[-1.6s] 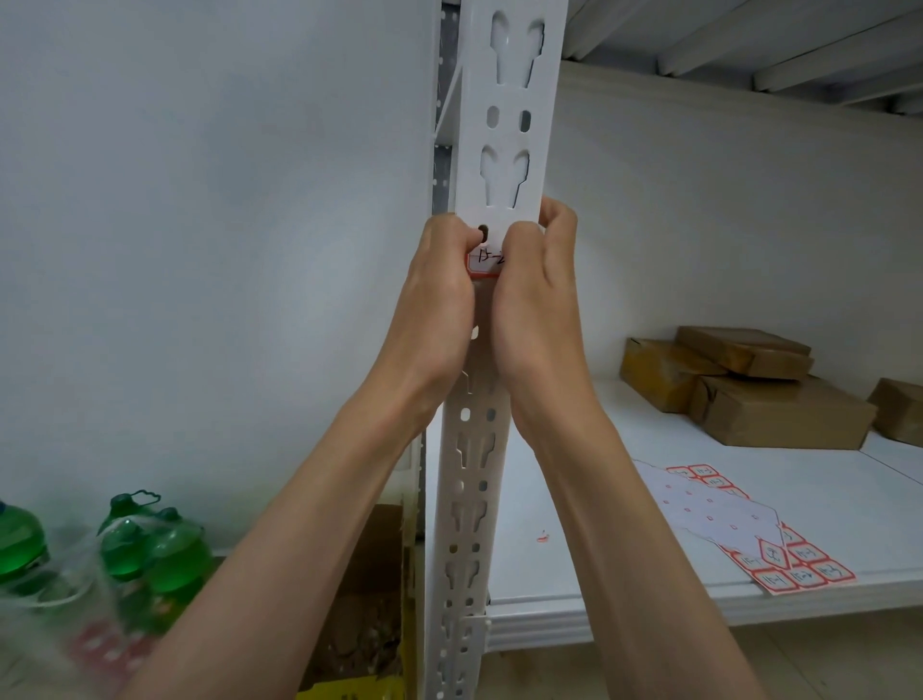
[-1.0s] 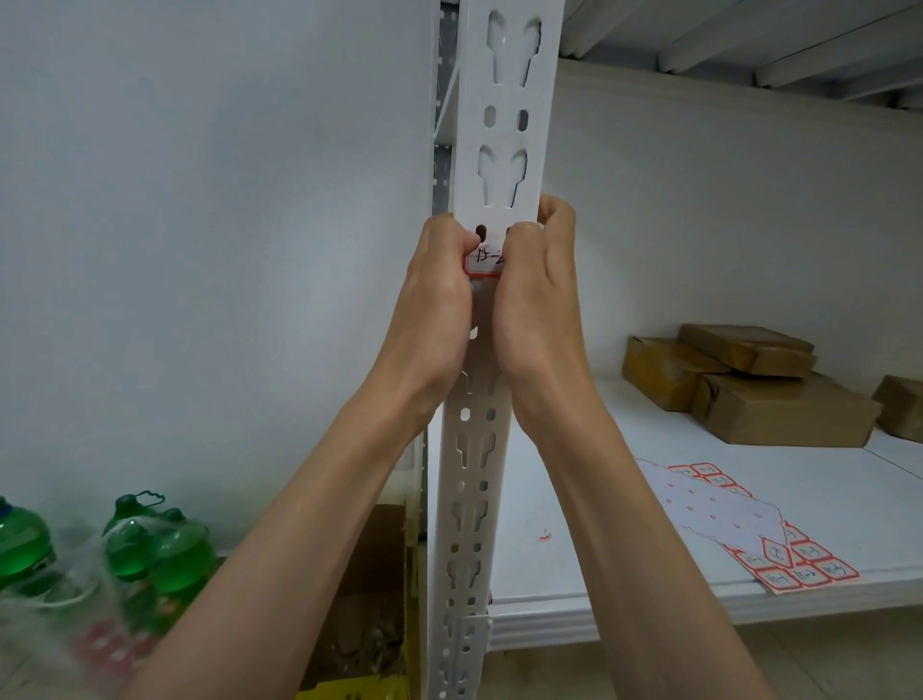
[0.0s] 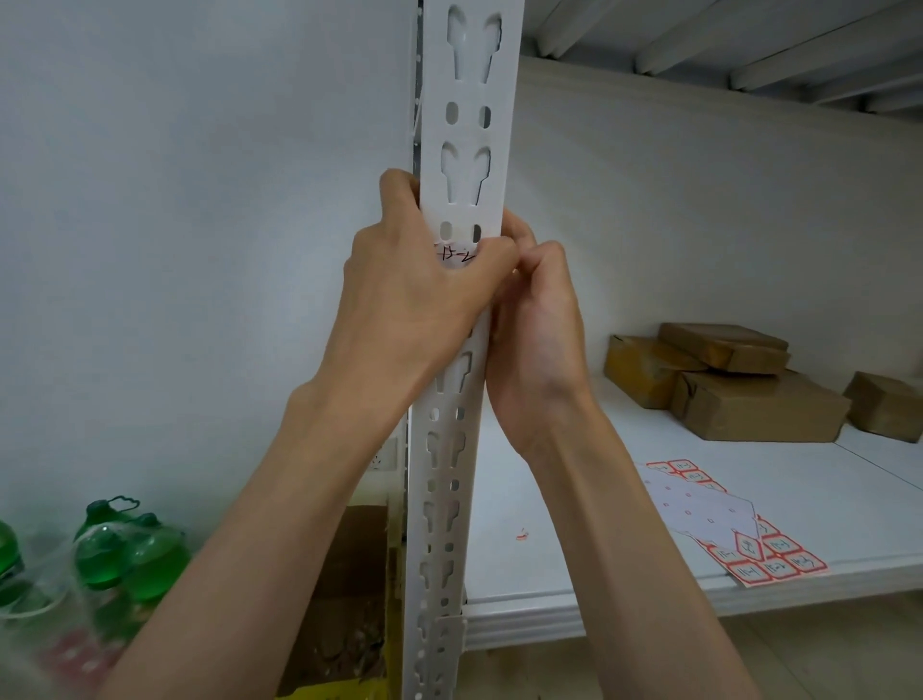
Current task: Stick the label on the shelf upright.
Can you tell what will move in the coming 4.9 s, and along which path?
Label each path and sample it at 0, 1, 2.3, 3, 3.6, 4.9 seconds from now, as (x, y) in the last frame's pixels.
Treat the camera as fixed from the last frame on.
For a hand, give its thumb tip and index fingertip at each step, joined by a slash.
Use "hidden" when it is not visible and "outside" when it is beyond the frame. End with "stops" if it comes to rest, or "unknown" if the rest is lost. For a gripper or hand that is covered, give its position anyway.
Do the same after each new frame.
left hand: (502, 237)/(444, 204) (495, 225)/(446, 204) (491, 257)/(454, 175) (501, 242)/(446, 185) (501, 238)/(448, 189) (495, 238)/(453, 188)
right hand: (504, 253)/(464, 208) (505, 254)/(462, 210) (489, 267)/(452, 237) (495, 261)/(437, 255) (492, 262)/(445, 268) (491, 271)/(434, 284)

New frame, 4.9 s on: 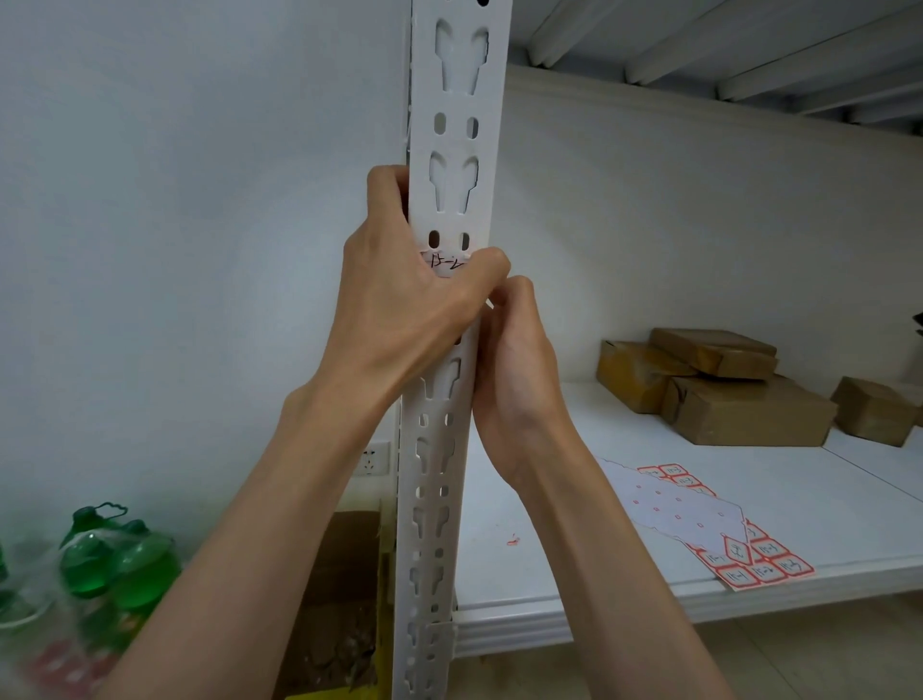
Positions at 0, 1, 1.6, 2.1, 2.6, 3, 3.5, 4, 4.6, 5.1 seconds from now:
left hand: (483, 246)/(441, 197) (478, 244)/(441, 194) (484, 257)/(434, 174) (488, 255)/(432, 196) (491, 257)/(434, 204) (496, 259)/(436, 194) (488, 252)/(430, 197) (493, 250)/(432, 204) (490, 246)/(435, 201) (400, 207)/(435, 217)
right hand: (480, 278)/(423, 290) (479, 272)/(429, 291) (491, 270)/(453, 244) (494, 267)/(457, 242) (503, 269)/(458, 245) (507, 266)/(454, 246) (502, 262)/(454, 247) (508, 262)/(453, 252) (509, 273)/(450, 258) (493, 251)/(495, 233)

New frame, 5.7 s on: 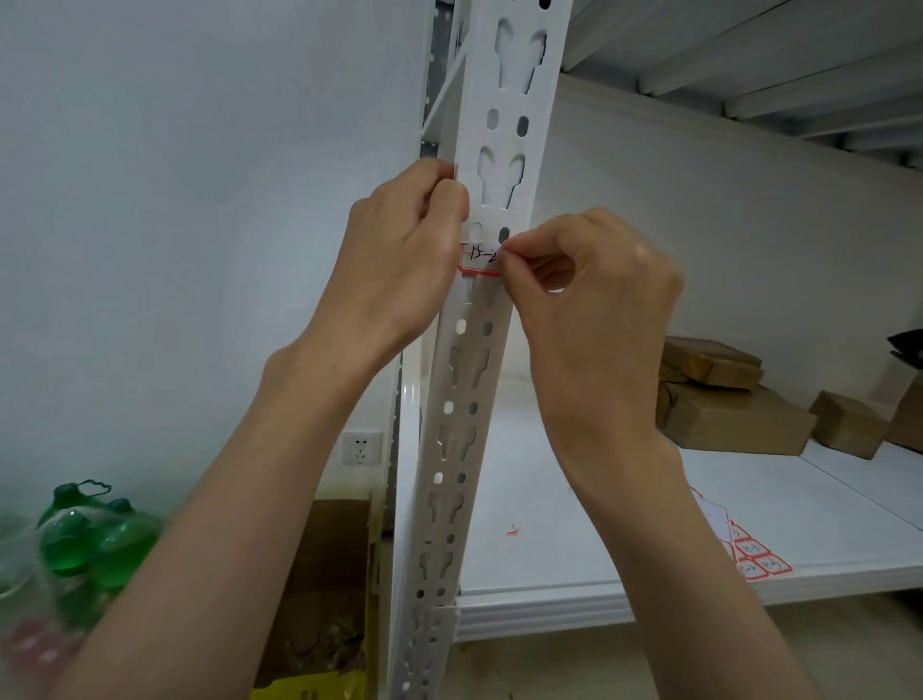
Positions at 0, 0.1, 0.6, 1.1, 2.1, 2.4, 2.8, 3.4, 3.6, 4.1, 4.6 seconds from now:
left hand: (439, 189)/(457, 220) (442, 186)/(455, 227) (440, 184)/(463, 220) (437, 182)/(470, 210) (444, 188)/(460, 230) (447, 182)/(472, 214) (453, 183)/(465, 230) (460, 178)/(469, 225) (460, 178)/(463, 224) (455, 184)/(475, 224) (481, 197)/(475, 179)
right hand: (502, 243)/(509, 241) (500, 240)/(506, 241) (505, 248)/(507, 249) (514, 250)/(526, 242) (511, 253)/(511, 257) (513, 253)/(530, 246) (502, 247)/(512, 248) (509, 252)/(511, 249) (508, 251)/(509, 251) (537, 247)/(565, 260) (529, 245)/(545, 247)

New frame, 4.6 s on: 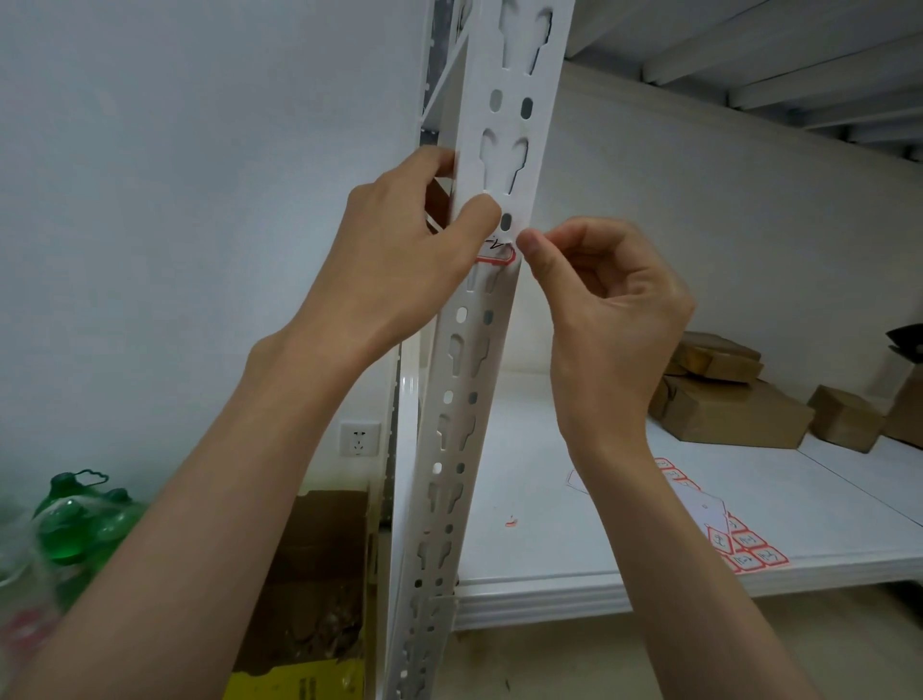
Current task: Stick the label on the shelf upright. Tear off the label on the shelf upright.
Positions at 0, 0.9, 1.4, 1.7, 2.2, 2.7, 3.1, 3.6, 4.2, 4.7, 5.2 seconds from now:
left hand: (483, 181)/(477, 164) (515, 263)/(486, 166) (507, 268)/(486, 168) (513, 261)/(479, 156) (527, 277)/(510, 237) (582, 391)/(593, 364) (576, 410)/(571, 384) (567, 417)/(572, 408) (524, 438)/(533, 402) (514, 472)/(525, 433) (505, 494)/(510, 450)
right hand: (532, 231)/(548, 234) (523, 243)/(530, 230) (513, 239)/(519, 240) (520, 241)/(517, 243) (575, 287)/(595, 298) (574, 368)/(572, 372) (577, 396)/(570, 403) (570, 401)/(563, 417) (556, 411)/(573, 453) (538, 477)/(529, 474) (535, 482)/(540, 483)

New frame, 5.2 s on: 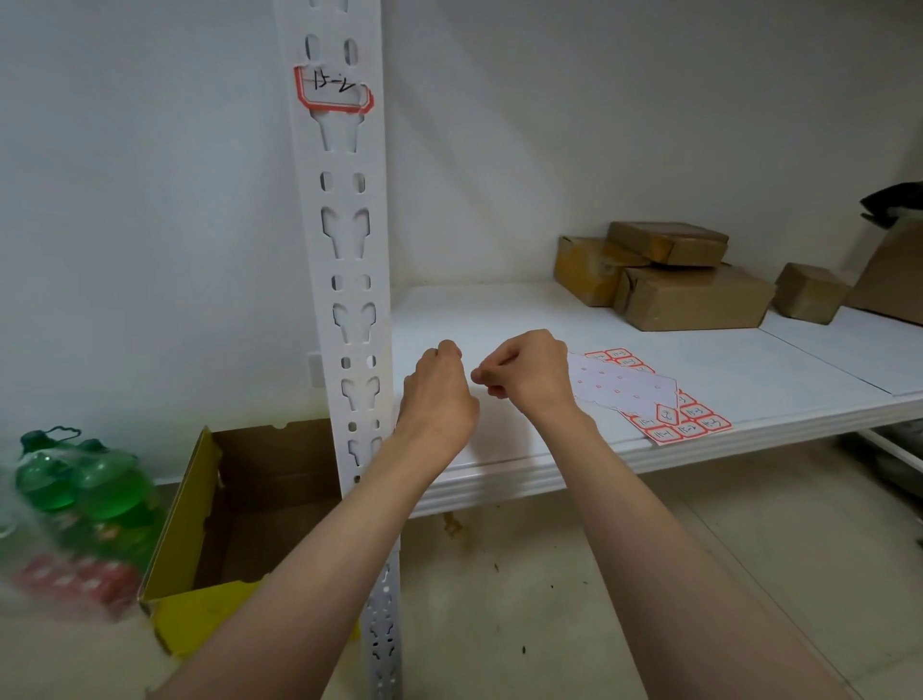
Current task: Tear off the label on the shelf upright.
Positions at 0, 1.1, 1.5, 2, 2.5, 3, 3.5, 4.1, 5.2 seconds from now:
left hand: (447, 393)/(452, 351) (451, 384)/(461, 347) (494, 359)/(484, 363) (488, 359)/(486, 356) (503, 353)/(483, 373) (306, 45)/outside (315, 74)/(289, 43) (308, 74)/(300, 74) (263, 73)/(333, 43)
right hand: (480, 380)/(484, 380) (483, 358)/(483, 365) (518, 312)/(488, 346) (532, 310)/(490, 349) (512, 290)/(527, 296) (395, 68)/(395, 22) (373, 88)/(396, 46) (366, 86)/(384, 45) (265, 32)/(306, 35)

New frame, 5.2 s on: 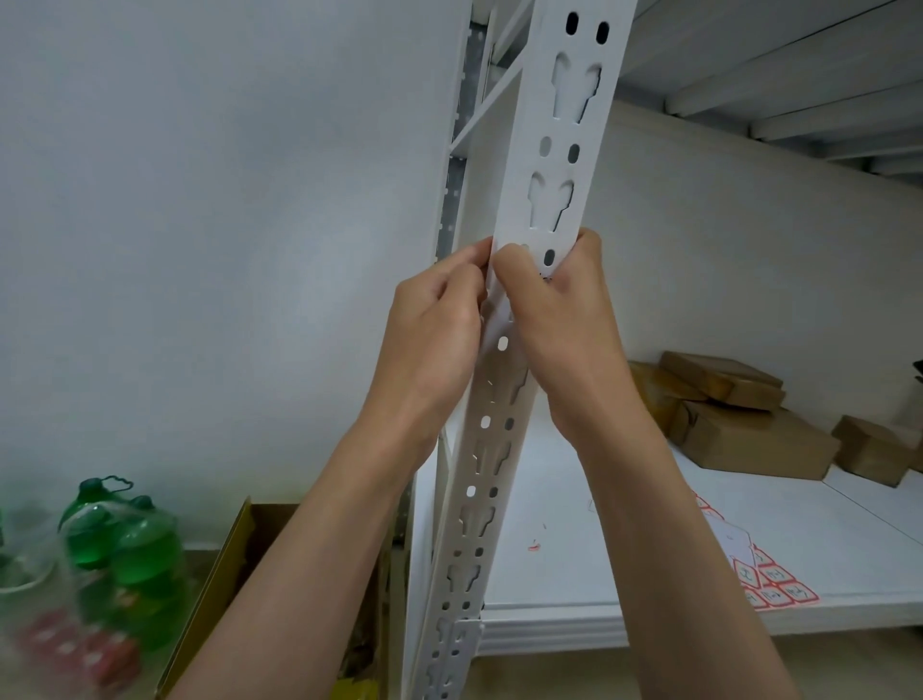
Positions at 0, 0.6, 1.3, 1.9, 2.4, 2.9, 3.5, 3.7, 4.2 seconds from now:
left hand: (474, 260)/(531, 245) (471, 265)/(529, 254) (471, 257)/(542, 244) (480, 252)/(547, 252) (483, 250)/(557, 268) (478, 255)/(543, 273) (480, 245)/(551, 275) (481, 250)/(554, 268) (489, 251)/(549, 254)
right hand: (492, 240)/(516, 241) (498, 242)/(524, 247) (548, 254)/(527, 250) (497, 245)/(524, 240) (531, 240)/(533, 243) (515, 242)/(526, 234) (516, 245)/(520, 239) stops

